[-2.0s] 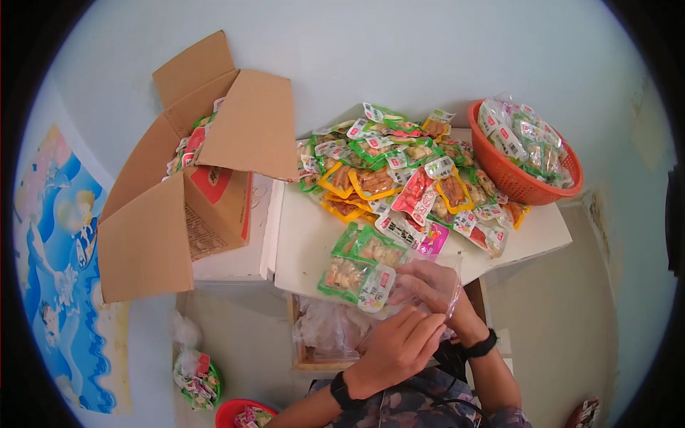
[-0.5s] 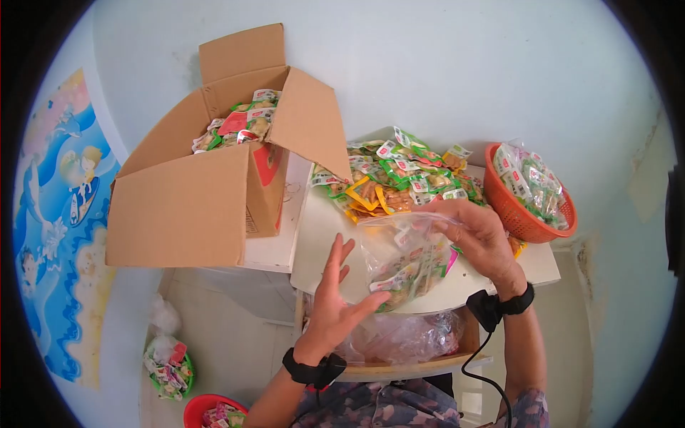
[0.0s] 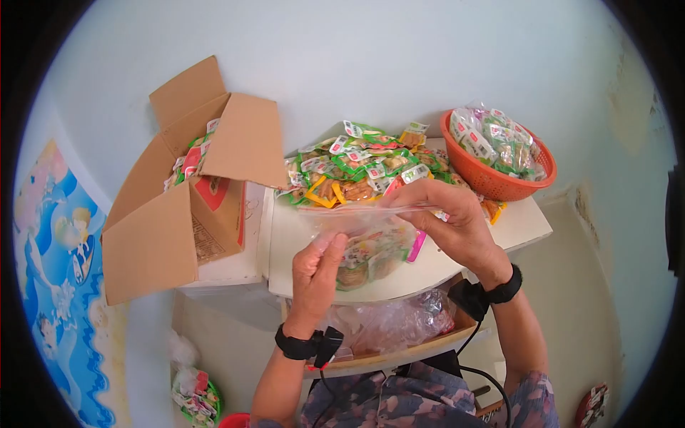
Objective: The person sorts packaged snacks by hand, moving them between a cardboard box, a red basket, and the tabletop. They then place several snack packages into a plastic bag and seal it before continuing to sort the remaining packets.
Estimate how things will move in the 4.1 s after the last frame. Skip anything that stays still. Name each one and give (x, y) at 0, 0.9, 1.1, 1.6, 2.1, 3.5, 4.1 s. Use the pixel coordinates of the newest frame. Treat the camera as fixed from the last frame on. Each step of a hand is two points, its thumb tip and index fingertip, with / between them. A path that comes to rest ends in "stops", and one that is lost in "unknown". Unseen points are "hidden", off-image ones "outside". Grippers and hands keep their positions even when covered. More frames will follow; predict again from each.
clear zip bag filled with green snack packets: (366, 248) (349, 240) (349, 244) (352, 245) (356, 244) (345, 274) (417, 202)
left hand: (344, 241)/(354, 233) (296, 218)/(313, 204) (300, 219)/(316, 203) (310, 235)/(320, 231) (314, 233)/(307, 213) (342, 295)/(338, 264) (347, 300)/(336, 258)
right hand: (400, 216)/(391, 208) (407, 201)/(401, 185) (387, 233)/(378, 225) (391, 223)/(379, 218) (392, 220)/(397, 239) (364, 282)/(361, 257) (444, 195)/(439, 192)

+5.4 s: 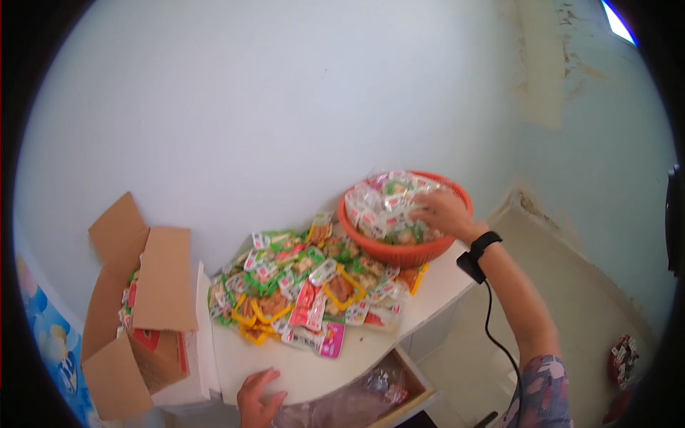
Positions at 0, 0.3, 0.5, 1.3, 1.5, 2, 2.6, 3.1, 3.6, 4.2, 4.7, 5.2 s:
clear zip bag: hidden hidden hidden (277, 380) (266, 390) (275, 380) (262, 379) (273, 379) (256, 367) (252, 367) stops
left hand: (286, 396)/(271, 369) (278, 396)/(267, 372) (266, 412)/(257, 393) (261, 426)/(244, 407) (261, 418)/(242, 396) (230, 391)/(222, 384) (301, 383)/(297, 384) (284, 389)/(285, 388) (274, 372)/(275, 373) (278, 373)/(279, 373) stops
right hand: (415, 214)/(419, 202) (407, 267)/(400, 248) (373, 388)/(363, 380) (322, 373)/(329, 374) (315, 386)/(320, 391) (340, 387)/(344, 394) (314, 413)/(318, 412) (313, 386)/(320, 382) (360, 350)/(362, 346) (366, 274)/(362, 261) (365, 281)/(354, 262) (384, 284)/(374, 268)

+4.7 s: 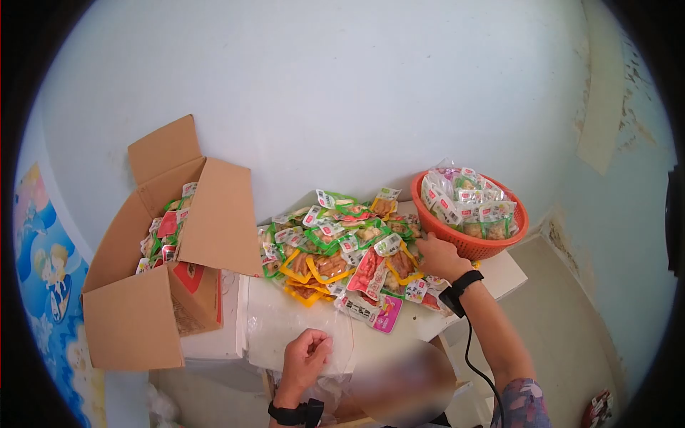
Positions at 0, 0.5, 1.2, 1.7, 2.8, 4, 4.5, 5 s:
clear zip bag: (300, 332) (297, 327) (296, 328) (314, 338) (317, 346) (346, 317) (325, 335) (345, 349)
green-edged snack packet: hidden (435, 258) (414, 319) (377, 362) (368, 347) (362, 334) (327, 344) (326, 355)
left hand: (329, 342)/(329, 342) (330, 342)/(328, 342) (332, 340)/(331, 342) (357, 353)/(357, 352) (357, 342)/(356, 341) (378, 354)/(376, 351) (379, 353)/(380, 348) (343, 328)/(340, 294)
right hand: (426, 263)/(418, 242) (442, 270)/(436, 252) (422, 316)/(413, 294) (376, 366)/(368, 340) (386, 345)/(399, 323) (375, 353)/(370, 346) (347, 358)/(340, 346) (344, 352)/(333, 334)

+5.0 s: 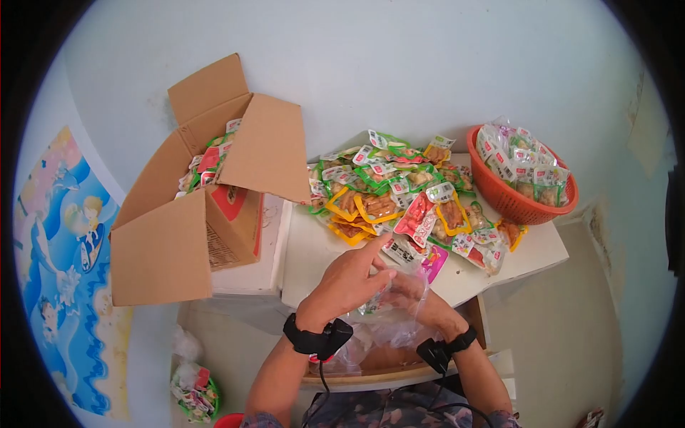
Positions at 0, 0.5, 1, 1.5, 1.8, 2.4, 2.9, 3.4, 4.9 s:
clear zip bag: (385, 294) (392, 278) (365, 277) (361, 279) (358, 282) (353, 283) (368, 286) (377, 286) (365, 282)
green-edged snack packet: (364, 300) (346, 285) (348, 282) (343, 287) (340, 285) (330, 291) (334, 292) (328, 291) (328, 291)
green-edged snack packet: (479, 220) (479, 220) (479, 220) (479, 220) (479, 220) (479, 220) (479, 220) (478, 216) (421, 286)
left hand: (387, 271)/(389, 234) (399, 267)/(400, 237) (378, 328)/(366, 297) (327, 292)/(304, 260) (330, 271)/(309, 239) (320, 263)/(298, 233) (324, 295)/(301, 260) (372, 317)/(366, 285) (400, 294)/(400, 290)
right hand: (383, 298)/(374, 278) (374, 288)/(369, 272) (373, 296)/(377, 270) (376, 285)/(371, 281) (372, 285)/(368, 281) (396, 297)/(380, 287) (496, 246)/(492, 223) (483, 251)/(478, 226) (447, 283)/(446, 286)

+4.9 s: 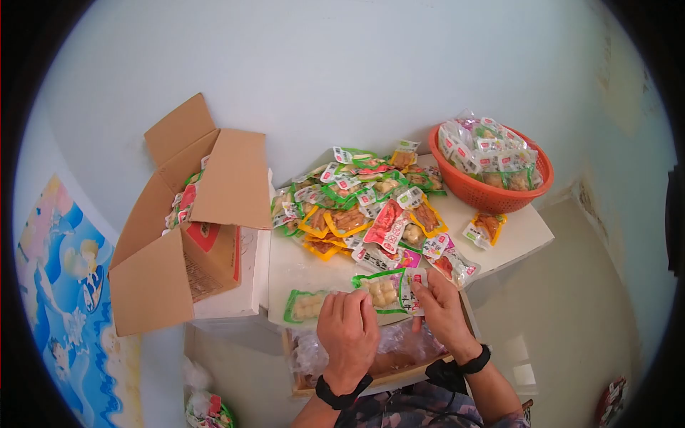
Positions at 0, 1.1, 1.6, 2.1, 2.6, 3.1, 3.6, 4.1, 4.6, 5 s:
clear zip bag: (332, 293) (324, 296) (331, 293) (339, 287) (336, 282) (343, 278) stops
green-edged snack packet: (390, 291) (355, 292) (334, 279) (334, 273) (321, 270) stops
green-edged snack packet: (385, 187) (385, 187) (385, 187) (385, 187) (385, 187) (385, 187) (382, 184) (400, 208) (425, 277) (432, 280)
left hand: (367, 301)/(365, 297) (371, 303)/(369, 294) (388, 313)/(387, 302) (305, 309)/(274, 277) (323, 307)/(301, 269) (344, 310)/(332, 280) (344, 311)/(332, 280) (343, 312)/(328, 278) (383, 310)/(363, 284) (368, 299)/(367, 293)
right hand: (415, 285)/(414, 288) (375, 287)/(369, 279) (365, 290)/(354, 279) (356, 287)/(356, 275) (364, 281)/(353, 273) (410, 211)/(403, 207) (373, 203)/(371, 197) (412, 195)/(413, 197) (451, 280)/(444, 274) (456, 287)/(452, 279)

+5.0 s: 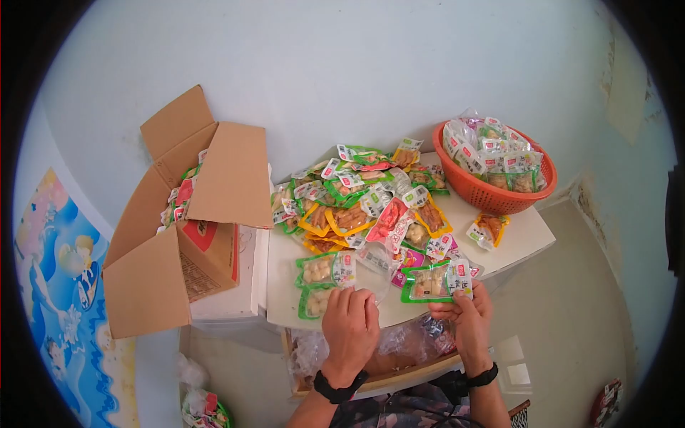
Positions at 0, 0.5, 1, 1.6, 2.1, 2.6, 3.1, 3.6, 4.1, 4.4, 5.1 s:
clear zip bag: (345, 278) (344, 278) (338, 282) (339, 286) (338, 295) (345, 290) stops
green-edged snack packet: (436, 281) (390, 278) (356, 285) (336, 295) (322, 307) (327, 304) (321, 304) stops
green-edged snack packet: (345, 187) (345, 187) (345, 187) (345, 187) (345, 187) (345, 187) (345, 187) (333, 181) (396, 283) (388, 318) (467, 281)
left hand: (372, 301)/(371, 296) (380, 305)/(381, 298) (375, 304)/(373, 298) (357, 320)/(345, 300) (328, 335)/(276, 290) (328, 334)/(290, 293) (325, 337)/(279, 294) (320, 337)/(275, 294) (348, 341)/(316, 298) (393, 322)/(383, 304) (383, 319)/(358, 295)
right hand: (460, 289)/(456, 281) (418, 286)/(414, 274) (379, 295)/(372, 287) (367, 298)/(367, 302) (356, 313)/(358, 317) (379, 291)/(383, 295) (361, 202)/(352, 195) (351, 193)/(346, 189) (404, 252)/(395, 245) (417, 298)/(418, 279) (482, 296)/(478, 287)

